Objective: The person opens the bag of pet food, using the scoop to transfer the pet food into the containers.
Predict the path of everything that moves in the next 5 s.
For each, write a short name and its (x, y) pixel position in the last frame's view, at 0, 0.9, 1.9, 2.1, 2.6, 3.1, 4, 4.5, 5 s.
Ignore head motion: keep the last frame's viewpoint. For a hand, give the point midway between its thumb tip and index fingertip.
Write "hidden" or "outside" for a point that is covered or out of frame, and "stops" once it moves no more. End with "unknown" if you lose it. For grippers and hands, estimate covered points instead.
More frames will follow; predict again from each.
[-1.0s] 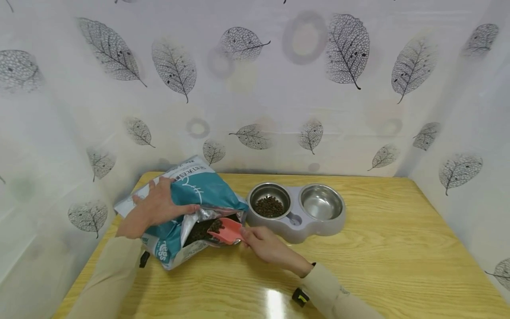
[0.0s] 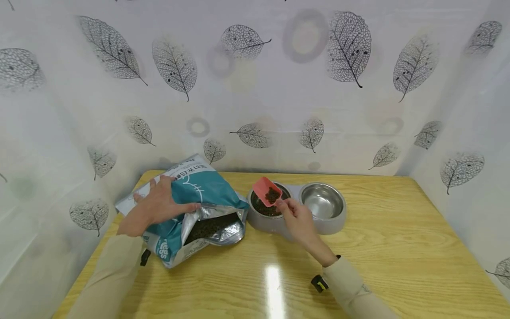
pink plastic scoop: (269, 193) (282, 189) (240, 234) (237, 235) (230, 231) (227, 230) (234, 231) (242, 215) (271, 200)
right hand: (276, 207) (292, 205) (253, 241) (250, 242) (240, 236) (235, 235) (246, 240) (256, 228) (283, 213)

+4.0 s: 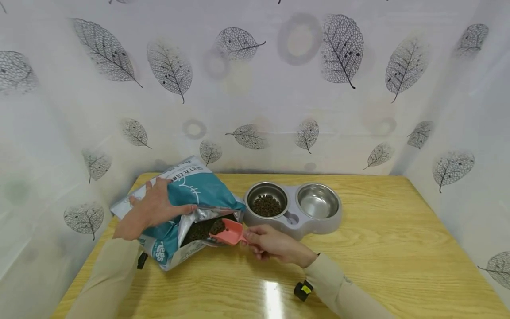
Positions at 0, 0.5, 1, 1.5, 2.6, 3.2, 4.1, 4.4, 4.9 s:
pink plastic scoop: (230, 232) (239, 215) (268, 201) (277, 199) (276, 193) (255, 221) (227, 234) (218, 232) (221, 233)
right hand: (243, 240) (253, 228) (280, 213) (287, 209) (285, 206) (272, 229) (237, 241) (226, 237) (230, 241)

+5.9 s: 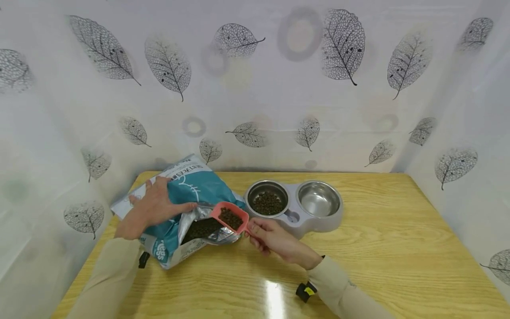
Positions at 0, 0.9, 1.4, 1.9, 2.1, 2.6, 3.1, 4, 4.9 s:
pink plastic scoop: (232, 218) (278, 197) (271, 199) (279, 195) (281, 189) (262, 205) (243, 224) (226, 231) (215, 230)
right hand: (248, 231) (288, 205) (280, 206) (289, 204) (291, 201) (279, 213) (259, 228) (238, 234) (223, 239)

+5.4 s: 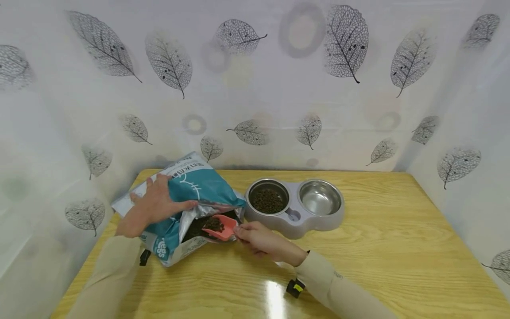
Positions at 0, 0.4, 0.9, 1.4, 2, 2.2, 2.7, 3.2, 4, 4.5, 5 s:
pink plastic scoop: (223, 228) (224, 223) (226, 215) (263, 195) (277, 195) (279, 194) (266, 201) (243, 226) (223, 229) (218, 229) (225, 229)
right hand: (235, 237) (239, 235) (242, 228) (271, 208) (286, 208) (288, 207) (279, 213) (256, 234) (231, 235) (226, 234) (236, 236)

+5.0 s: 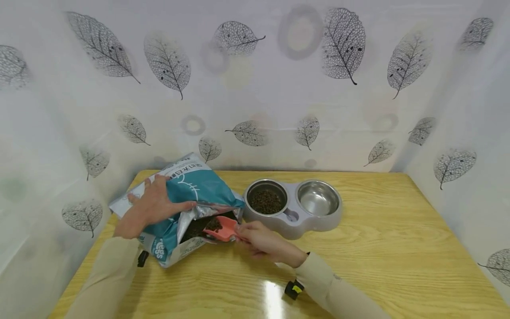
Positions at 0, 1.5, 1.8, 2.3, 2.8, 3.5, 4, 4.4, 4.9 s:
pink plastic scoop: (224, 229) (311, 199) (324, 196) (331, 194) (316, 198) (251, 228) (233, 225) (228, 226) (219, 232)
right hand: (234, 237) (318, 208) (333, 205) (341, 209) (323, 211) (260, 239) (238, 235) (234, 234) (225, 236)

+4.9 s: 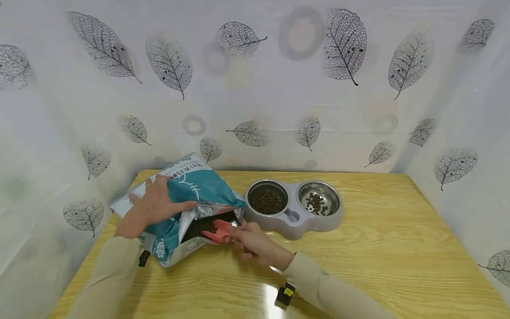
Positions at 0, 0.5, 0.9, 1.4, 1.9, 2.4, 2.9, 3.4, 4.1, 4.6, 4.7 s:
pink plastic scoop: (220, 232) (228, 226) (231, 215) (244, 206) (299, 194) (326, 197) (331, 199) (328, 197) (295, 208) (258, 232) (253, 235)
right hand: (226, 236) (238, 232) (246, 226) (258, 217) (312, 208) (336, 206) (341, 207) (338, 209) (312, 223) (269, 245) (264, 246)

